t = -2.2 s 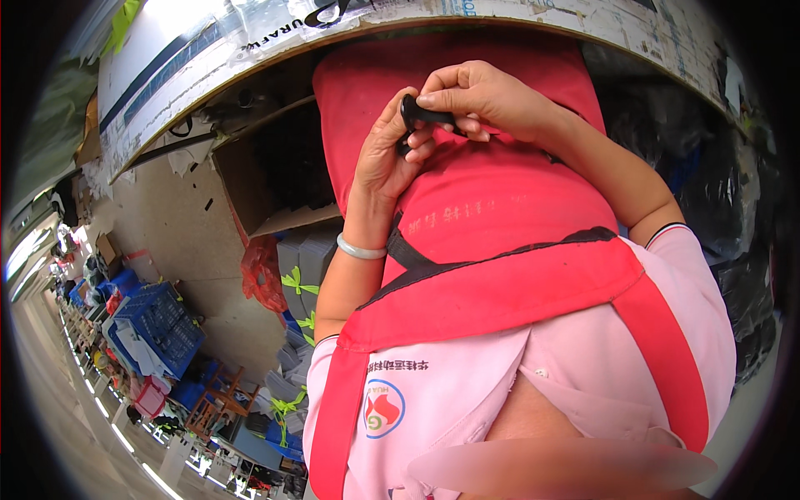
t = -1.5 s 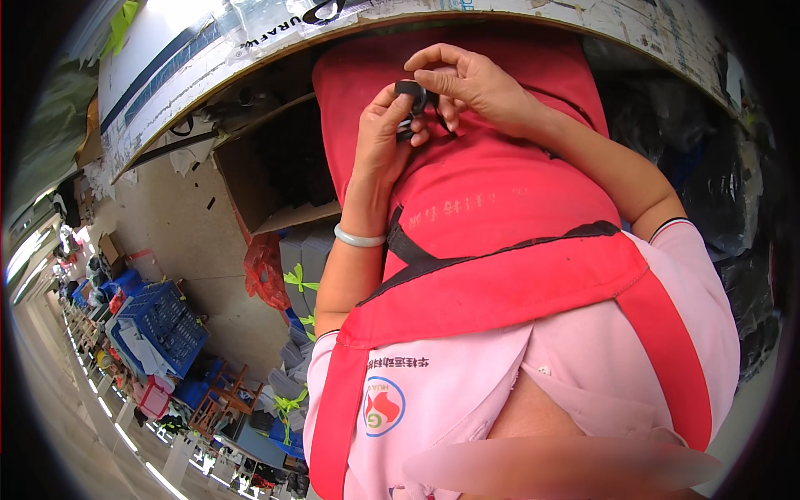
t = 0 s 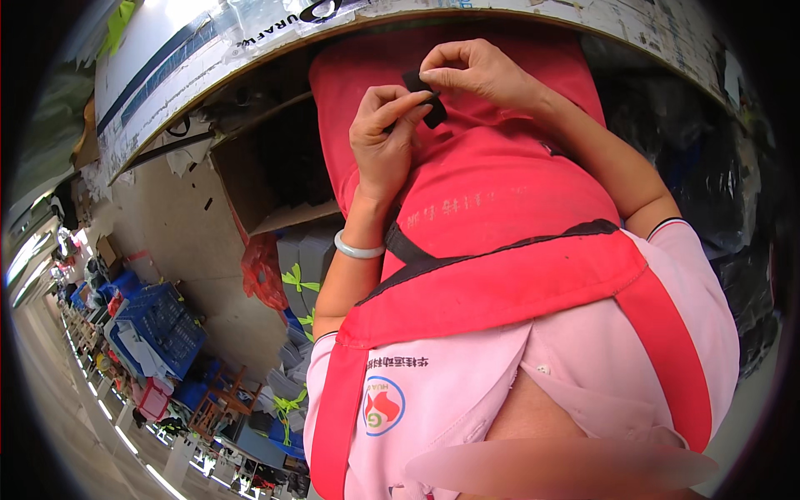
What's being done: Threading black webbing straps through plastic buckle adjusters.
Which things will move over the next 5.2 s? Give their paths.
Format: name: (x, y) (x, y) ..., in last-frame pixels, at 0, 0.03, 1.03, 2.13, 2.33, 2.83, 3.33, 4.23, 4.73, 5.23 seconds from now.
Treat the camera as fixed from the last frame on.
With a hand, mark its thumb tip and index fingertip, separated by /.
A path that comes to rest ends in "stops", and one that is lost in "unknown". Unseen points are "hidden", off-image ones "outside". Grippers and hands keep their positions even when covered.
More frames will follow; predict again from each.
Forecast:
black webbing strap: hidden hidden outside (460, 101) (469, 96) (458, 92) (454, 104) (416, 80) (423, 99) (413, 94)
black plastic buckle: hidden hidden (315, 142) (392, 72) (396, 70) (398, 64) (399, 80) (414, 86) (430, 104) (420, 117)
left hand: (423, 108)/(423, 94) (424, 109)/(425, 95) (307, 146)/(304, 127) (404, 85)/(410, 75) (404, 85)/(402, 69) (403, 80)/(398, 63) (387, 88)/(399, 76) (412, 94)/(412, 79) (422, 109)/(422, 95) (413, 122)/(413, 110)
right hand: (428, 76)/(428, 82) (428, 74)/(428, 78) outside (421, 69)/(420, 84) (421, 62)/(419, 78) (424, 49)/(416, 62) (415, 68)/(405, 74) (422, 65)/(427, 73) (430, 91)/(426, 87) (416, 75)/(418, 73)

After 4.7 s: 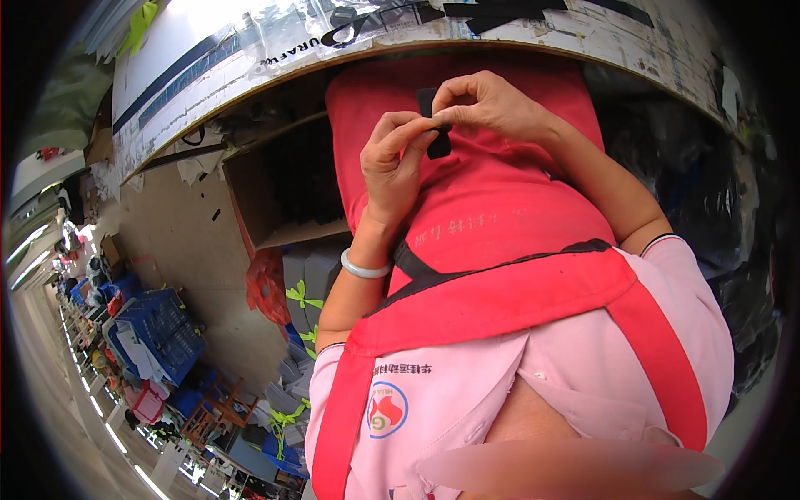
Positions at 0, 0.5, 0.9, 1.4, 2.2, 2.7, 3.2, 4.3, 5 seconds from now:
bunch of black plastic buckles: hidden hidden hidden outside outside outside (423, 99) (439, 133) (432, 130)
left hand: (433, 134)/(433, 122) (424, 146)/(425, 136) (299, 165)/(278, 137) outside (408, 3)/outside outside (412, 59)/(440, 65) (434, 99)/(449, 112) (440, 90)/(446, 89)
right hand: (441, 118)/(437, 114) (428, 102)/(430, 100) (422, 120)/(416, 119) (445, 122)/(438, 119) (444, 123)/(438, 120) (450, 117)/(444, 114) (458, 100)/(446, 81) (494, 17)/(492, 5) (482, 9)/outside

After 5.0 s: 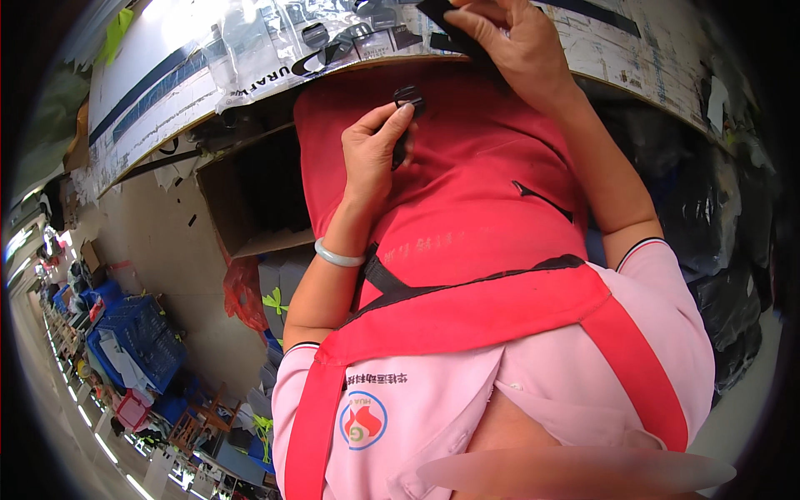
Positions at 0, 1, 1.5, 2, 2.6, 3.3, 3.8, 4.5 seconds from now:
bunch of black plastic buckles: (400, 147) (386, 131) (403, 140) (383, 134) (326, 175) (273, 220) (374, 176) (380, 158)
black webbing strap: (460, 32) (462, 132) (428, 95) (428, 111) (426, 117) hidden hidden hidden
black plastic buckle: (409, 97) (418, 96) (411, 91) (420, 100) (333, 129) (248, 170) hidden hidden
right hand: (454, 26)/(450, 10) (434, 90)/(422, 98) (445, 97)/(437, 91) (436, 96)/(431, 87) (438, 94)/(434, 96) (377, 146)/(372, 143) (387, 141)/(390, 145) (431, 81)/(430, 66)

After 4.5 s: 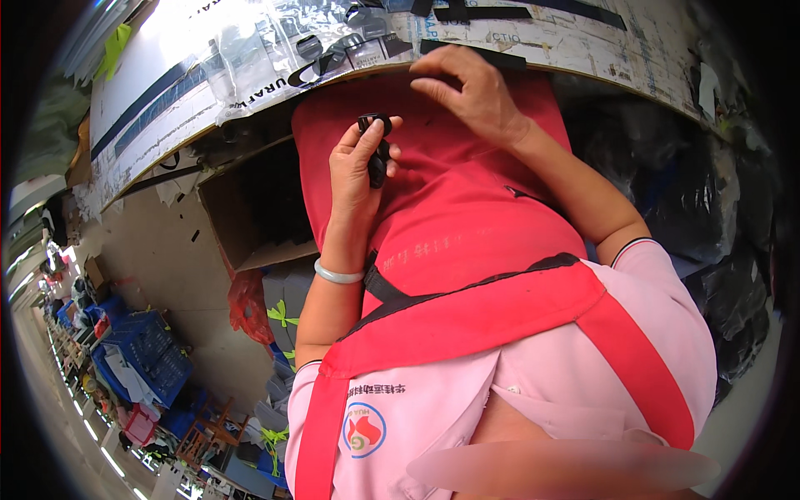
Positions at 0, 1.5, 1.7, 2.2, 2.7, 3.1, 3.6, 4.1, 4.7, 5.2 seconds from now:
bunch of black plastic buckles: (378, 165) (388, 154) (384, 165) (386, 162) (367, 167) (373, 172) (252, 235) (360, 160) (372, 165) (368, 154)
black webbing strap: (490, 56) (445, 145) (436, 152) (412, 138) (404, 148) (409, 147) hidden hidden hidden hidden
black plastic buckle: (375, 124) (396, 117) (393, 118) (389, 117) (404, 139) (414, 152) hidden hidden hidden hidden
black webbing strap: hidden hidden hidden hidden hidden hidden (466, 13) (452, 87) (447, 150) (441, 147)
black plastic buckle: hidden hidden hidden hidden hidden hidden hidden (386, 149) (408, 156) (388, 127)
left hand: (377, 125)/(384, 122) (399, 137)/(398, 125) (385, 126)/(399, 120) (389, 122)/(392, 114) (402, 153)/(401, 140) (406, 161)/(406, 150) (238, 213)/(236, 199) (388, 151)/(383, 144) (396, 153)/(403, 137) (390, 137)/(387, 129)
right hand: (422, 87)/(421, 72) (409, 110)/(399, 114) (406, 114)/(400, 113) (415, 121)/(420, 125) (414, 129)/(411, 136) (408, 119)/(409, 115) (465, 15)/(471, 5) (442, 88)/(440, 83) (408, 137)/(413, 151) (407, 119)/(411, 134)

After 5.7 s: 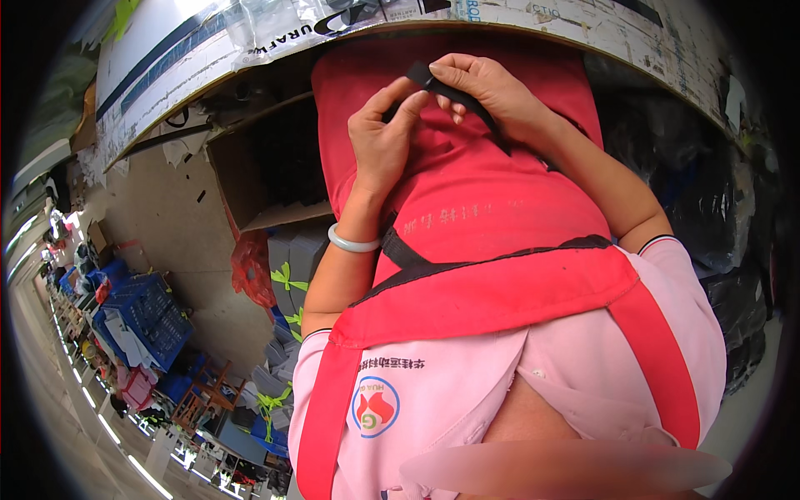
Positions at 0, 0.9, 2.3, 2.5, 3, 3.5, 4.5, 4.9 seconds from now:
bunch of black plastic buckles: (391, 114) (394, 114) hidden hidden hidden (278, 171) (396, 109) (412, 130)
black webbing strap: (470, 102) (438, 95) (440, 90) (439, 90) (443, 100) hidden hidden hidden
black plastic buckle: (421, 76) (426, 84) (452, 116) (452, 117) (452, 124) hidden hidden hidden
left hand: (419, 98)/(419, 91) (422, 93)/(423, 82) (436, 124)/(447, 111) (436, 126)/(447, 114) (436, 133)/(445, 122) (272, 163)/(261, 143) (416, 107)/(414, 78) (411, 92)/(424, 93)
right hand: (437, 71)/(422, 77) (439, 87)/(447, 98) (447, 73)/(444, 75) (448, 75)/(446, 77) (441, 80)/(442, 80) outside outside outside

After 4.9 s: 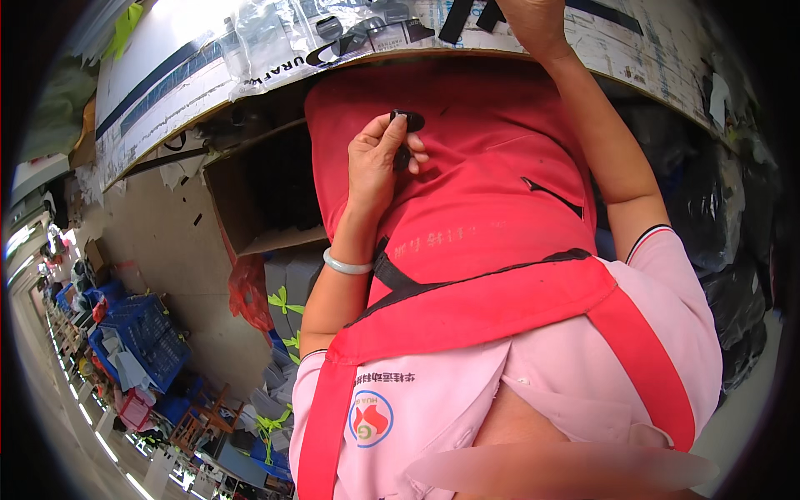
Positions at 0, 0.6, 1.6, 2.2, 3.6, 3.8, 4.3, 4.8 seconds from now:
bunch of black plastic buckles: (401, 157) (396, 151) (385, 141) (393, 146) hidden hidden (260, 210) (341, 134)
black webbing strap: (481, 11) (470, 1) (432, 121) (411, 102) (423, 146) (424, 149) hidden hidden
black plastic buckle: (408, 120) (396, 118) (397, 103) (400, 99) (414, 121) (418, 127) (253, 166) hidden
black webbing strap: hidden hidden hidden hidden hidden hidden outside (368, 86)
left hand: (400, 121)/(412, 121) (399, 123)/(407, 120) (402, 120)/(396, 112) (393, 111)/(404, 105) (409, 134)/(412, 120) (410, 137)/(413, 123) (251, 197)/(254, 184) (350, 130)/(362, 119)
right hand: outside outside (422, 99)/(418, 109) (423, 105)/(425, 101) (425, 115)/(423, 117) (425, 116)/(424, 112) outside (391, 82)/(387, 77)

